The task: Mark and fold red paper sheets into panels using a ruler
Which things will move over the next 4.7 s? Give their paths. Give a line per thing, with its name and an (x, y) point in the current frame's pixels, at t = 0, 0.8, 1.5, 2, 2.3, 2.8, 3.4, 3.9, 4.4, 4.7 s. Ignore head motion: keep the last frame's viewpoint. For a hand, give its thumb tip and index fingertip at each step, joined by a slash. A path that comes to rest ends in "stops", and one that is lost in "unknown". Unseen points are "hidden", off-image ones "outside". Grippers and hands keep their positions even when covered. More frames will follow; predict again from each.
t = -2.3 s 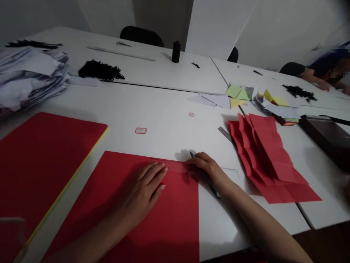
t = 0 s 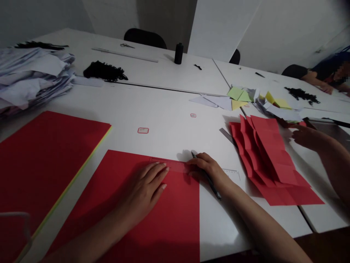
black pen: (207, 175) (206, 175) (206, 175) (207, 176) (215, 165) (165, 142) (165, 143) (165, 143) (225, 143) (209, 180)
right hand: (191, 171)/(186, 165) (191, 172)/(186, 165) (191, 171)/(186, 164) (191, 172)/(186, 165) (189, 158)/(182, 161) (147, 152)/(156, 154) (148, 152)/(159, 154) (149, 153)/(159, 155) (200, 134)/(193, 135) (194, 175)/(185, 169)

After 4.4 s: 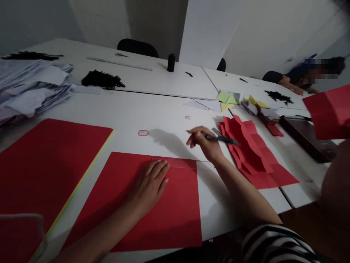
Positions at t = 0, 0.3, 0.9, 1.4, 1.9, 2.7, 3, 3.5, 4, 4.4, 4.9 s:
flat red paper sheet: (143, 200) (143, 200) (169, 205) (169, 208) stops
clear plastic ruler: (190, 164) (196, 166) (201, 168) (186, 164) stops
black pen: (215, 137) (206, 171) (202, 183) (193, 172) stops
left hand: (165, 179)/(171, 166) (171, 179)/(176, 167) (165, 190)/(173, 178) (167, 191)/(168, 173) stops
right hand: (196, 132)/(190, 133) (192, 168)/(185, 164) (189, 174)/(179, 173) (180, 169)/(172, 163) (182, 168)/(177, 161) stops

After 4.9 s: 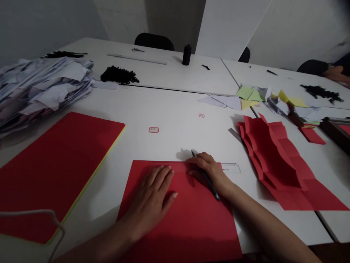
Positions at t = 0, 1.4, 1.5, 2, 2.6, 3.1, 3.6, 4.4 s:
flat red paper sheet: (177, 208) (177, 208) (177, 208) (177, 208) (177, 208) (175, 200) (169, 192) (150, 202)
clear plastic ruler: (195, 167) (193, 171) (193, 171) (193, 170) (196, 171) (186, 168) (204, 155) (197, 158)
black pen: (206, 176) (163, 147) (162, 148) (162, 147) (195, 138) (232, 180) (218, 174) (217, 177)
left hand: (174, 193)/(175, 172) (173, 194)/(174, 175) (172, 195)/(174, 175) (173, 194)/(173, 174) (174, 192)/(175, 174) (170, 184)/(165, 164) (162, 172)/(167, 162) (178, 179)/(179, 164)
right hand: (191, 171)/(186, 164) (147, 157)/(157, 159) (146, 157)/(157, 159) (146, 157)/(156, 159) (168, 142)/(172, 140) (215, 175)/(210, 166) (218, 164)/(208, 158) (207, 168)/(203, 164)

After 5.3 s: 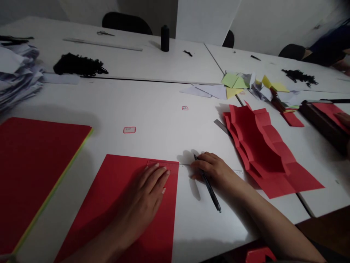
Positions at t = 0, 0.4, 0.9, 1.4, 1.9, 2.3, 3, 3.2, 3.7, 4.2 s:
black pen: (208, 183) (210, 182) (210, 181) (211, 182) (211, 182) (210, 181) (211, 181) (210, 181) (233, 165) (168, 140)
right hand: (194, 175)/(191, 168) (196, 174)/(193, 167) (196, 173)/(193, 167) (197, 173)/(193, 168) (197, 173)/(193, 168) (197, 173)/(194, 167) (197, 174)/(194, 167) (197, 174)/(194, 167) (203, 163)/(195, 161) (147, 154)/(159, 153)

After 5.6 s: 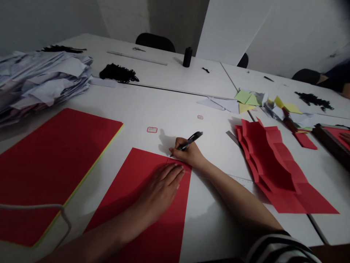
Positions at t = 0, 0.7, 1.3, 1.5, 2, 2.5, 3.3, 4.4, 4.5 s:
flat red paper sheet: (144, 207) (149, 218) (165, 216) (167, 209) stops
clear plastic ruler: (210, 174) (211, 175) (189, 169) (185, 167) (188, 165) stops
black pen: (188, 142) (220, 192) (193, 183) (190, 181) (195, 180) stops
left hand: (173, 184)/(185, 173) (183, 182)/(190, 172) (157, 181)/(163, 177) (157, 180)/(164, 170) (158, 181)/(162, 164) (158, 181)/(162, 164) (159, 180)/(162, 164) (159, 179)/(165, 164) (159, 179)/(165, 164)
right hand: (169, 148)/(180, 151) (209, 182)/(196, 176) (186, 175)/(175, 171) (179, 173)/(169, 169) (185, 172)/(175, 167) stops

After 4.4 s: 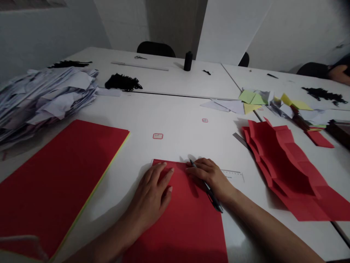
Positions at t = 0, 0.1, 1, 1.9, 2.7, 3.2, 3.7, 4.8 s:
black pen: (207, 187) (207, 187) (240, 152) (199, 149) (195, 148) (194, 149) (194, 149) (227, 188)
right hand: (194, 176)/(184, 172) (194, 175)/(185, 173) (242, 137)/(229, 147) (178, 156)/(182, 154) (179, 156)/(188, 158) (179, 157)/(187, 159) (178, 158)/(186, 160) (216, 177)/(204, 173)

